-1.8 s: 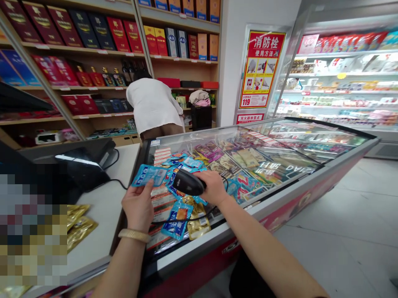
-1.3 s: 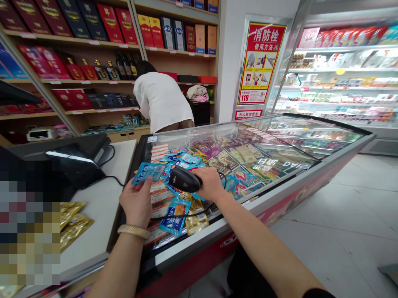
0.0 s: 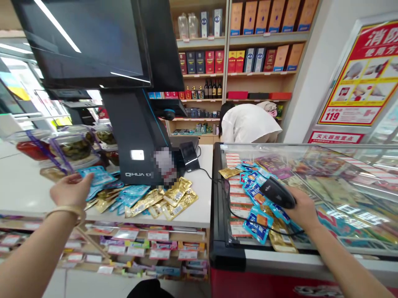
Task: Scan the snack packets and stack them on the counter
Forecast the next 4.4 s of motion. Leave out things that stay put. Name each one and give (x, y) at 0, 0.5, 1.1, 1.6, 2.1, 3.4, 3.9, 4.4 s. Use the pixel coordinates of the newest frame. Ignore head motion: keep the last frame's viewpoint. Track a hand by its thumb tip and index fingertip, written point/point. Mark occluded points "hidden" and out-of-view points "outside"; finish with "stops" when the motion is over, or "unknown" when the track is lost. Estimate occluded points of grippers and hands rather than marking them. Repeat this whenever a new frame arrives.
black handheld barcode scanner: (277, 193) (274, 191) (276, 185) (275, 184) (276, 183) (279, 185) (268, 194) (265, 196)
gold snack packet: (229, 173) (229, 173) (229, 173) (233, 167) (232, 168) (237, 171) (235, 175) (236, 176)
right hand: (281, 198)/(277, 189) (279, 196)/(275, 187) (284, 192)/(279, 182) (282, 191)/(279, 181) (283, 190)/(280, 182) (284, 191)/(281, 183) (274, 199)/(271, 191) (274, 203)/(269, 194)

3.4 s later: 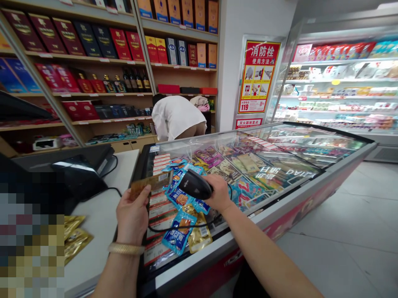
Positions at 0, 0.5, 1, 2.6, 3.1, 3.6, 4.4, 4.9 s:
black handheld barcode scanner: (195, 185) (188, 197) (187, 200) (193, 197) (193, 191) (193, 188) stops
gold snack packet: hidden hidden hidden (152, 184) (152, 184) (161, 181) (152, 176) (158, 180)
right hand: (200, 190)/(197, 182) (195, 200)/(191, 192) (196, 203)/(191, 196) (198, 199)/(193, 191) (197, 195)/(194, 188) stops

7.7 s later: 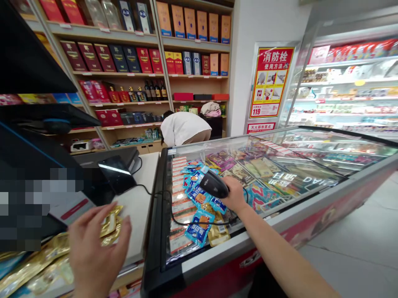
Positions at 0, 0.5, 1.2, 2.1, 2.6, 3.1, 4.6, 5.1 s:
black handheld barcode scanner: (214, 184) (214, 182) (214, 181) (214, 186) (212, 187) (207, 188) (215, 190) (212, 189)
blue snack packet: (199, 228) (200, 226) (182, 183) (174, 190) (180, 181) (182, 181) outside hidden
left hand: (128, 220)/(114, 202) (203, 215)/(193, 215) (176, 179)/(172, 179) (187, 188)/(182, 181) (180, 186)/(175, 186) (179, 182)/(176, 179) outside unknown

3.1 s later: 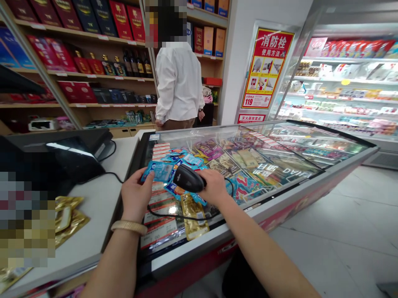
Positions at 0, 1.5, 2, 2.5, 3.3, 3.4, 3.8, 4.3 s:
black handheld barcode scanner: (188, 180) (197, 181) (194, 180) (201, 173) (199, 171) (199, 172) (198, 173) (195, 177)
blue snack packet: hidden hidden hidden (176, 185) (173, 184) (174, 185) (150, 167) (157, 171)
right hand: (195, 186)/(192, 177) (200, 186)/(198, 178) (200, 185)/(196, 177) (205, 180)/(203, 171) (203, 177)/(202, 169) (203, 178)/(202, 169) (202, 179)/(200, 170) (198, 183)/(196, 175)

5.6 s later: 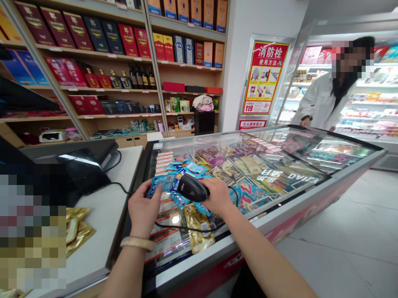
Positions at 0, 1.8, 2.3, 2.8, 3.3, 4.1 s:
black handheld barcode scanner: (192, 188) (206, 183) (215, 176) (212, 176) (199, 183) (195, 184)
blue snack packet: hidden hidden hidden (178, 178) (165, 179) (162, 176)
right hand: (198, 195)/(194, 185) (209, 188)/(208, 179) (214, 180)/(216, 175) (213, 181)/(214, 175) (204, 189)/(201, 180) (203, 194)/(200, 184)

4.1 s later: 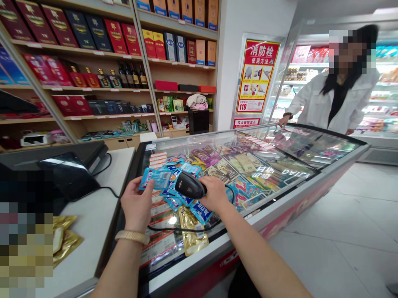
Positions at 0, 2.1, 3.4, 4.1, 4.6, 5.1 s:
black handheld barcode scanner: (190, 185) (203, 172) (190, 179) (188, 180) (197, 180) (202, 181)
blue snack packet: hidden (189, 193) (157, 178) (159, 177) (69, 193) hidden
left hand: (155, 178)/(147, 177) (132, 202)/(126, 185) (155, 178)/(147, 177) (155, 180)/(148, 178) (56, 207)/(21, 207) unknown
right hand: (199, 194)/(195, 185) (204, 177)/(204, 170) (196, 186)/(193, 177) (195, 187)/(193, 180) (200, 186)/(197, 177) (203, 187)/(202, 179)

